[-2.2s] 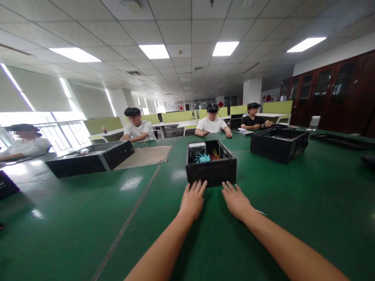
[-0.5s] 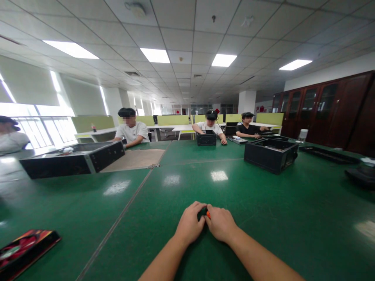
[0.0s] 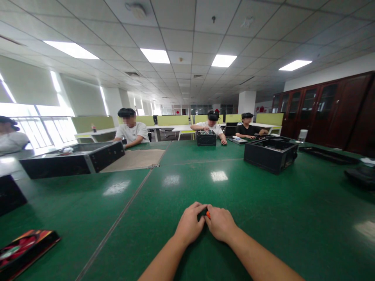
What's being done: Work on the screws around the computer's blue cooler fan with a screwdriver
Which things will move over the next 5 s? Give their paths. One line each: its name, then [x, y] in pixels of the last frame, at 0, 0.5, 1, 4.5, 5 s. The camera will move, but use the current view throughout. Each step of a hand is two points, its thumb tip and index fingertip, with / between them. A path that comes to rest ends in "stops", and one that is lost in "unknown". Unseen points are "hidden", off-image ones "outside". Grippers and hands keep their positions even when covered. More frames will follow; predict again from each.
orange and black screwdriver: [209, 215] [209, 214] [208, 215] [184, 245] [191, 231]
right hand: [207, 217]/[207, 210] [207, 216]/[207, 210] [207, 216]/[207, 210] [180, 256]/[183, 246] unknown

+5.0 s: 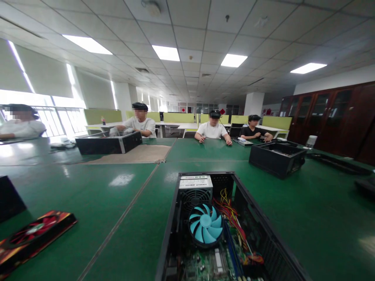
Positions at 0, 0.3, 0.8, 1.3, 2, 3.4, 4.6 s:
open black computer case with blue cooler fan: [218, 233] [218, 233] [218, 233] [218, 233] [218, 233] [218, 233] [225, 162]
orange and black screwdriver: [199, 223] [201, 219] [203, 213] [206, 216] [206, 217] [207, 217] [217, 223]

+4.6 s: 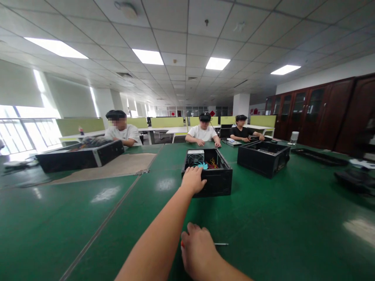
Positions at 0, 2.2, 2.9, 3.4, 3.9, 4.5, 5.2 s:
open black computer case with blue cooler fan: [207, 171] hidden outside hidden [190, 146] stops
orange and black screwdriver: [202, 244] [175, 258] [159, 273] hidden hidden [196, 270] [195, 269]
right hand: [185, 244]/[184, 241] [183, 259]/[169, 252] [164, 279]/[155, 270] unknown

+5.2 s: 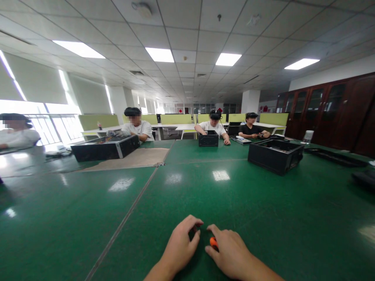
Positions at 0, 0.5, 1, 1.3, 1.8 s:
orange and black screwdriver: [214, 243] [215, 242] [211, 235] [207, 229] [206, 234]
left hand: [198, 232]/[204, 228] [210, 246]/[214, 243] [208, 235]/[209, 235] [199, 226]/[202, 225] [197, 205]/[197, 198]
right hand: [209, 249]/[208, 231] [213, 249]/[208, 229] [212, 245]/[205, 221] [211, 235]/[207, 235] [204, 244]/[200, 222]

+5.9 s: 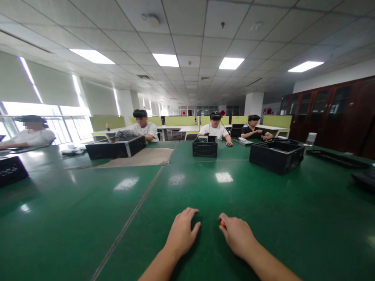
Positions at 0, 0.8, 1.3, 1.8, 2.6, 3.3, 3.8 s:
open black computer case with blue cooler fan: [205, 147] [205, 147] [205, 147] [205, 147] [205, 147] [222, 158] [221, 157]
left hand: [199, 221]/[201, 212] [201, 221]/[204, 218] [202, 222]/[205, 221] [202, 223]/[205, 222] [202, 224]/[206, 222] [218, 171]/[220, 161] [225, 165]/[217, 158]
right hand: [223, 226]/[220, 222] [220, 233]/[218, 222] [222, 236]/[218, 222] [222, 237]/[218, 223] [222, 238]/[218, 223] [224, 234]/[219, 223] [215, 237]/[215, 225]

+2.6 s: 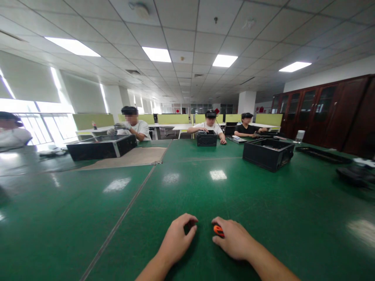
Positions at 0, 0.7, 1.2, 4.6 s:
open black computer case with blue cooler fan: [207, 139] [215, 158] [215, 156] [207, 214]
orange and black screwdriver: [219, 231] [218, 230] [215, 228] [227, 268]
left hand: [195, 227]/[198, 225] [211, 170]/[213, 160] [218, 164]/[210, 157] [200, 225]/[195, 230]
right hand: [216, 241]/[212, 224] [217, 236]/[213, 225] [209, 239]/[208, 227] [214, 232]/[213, 221]

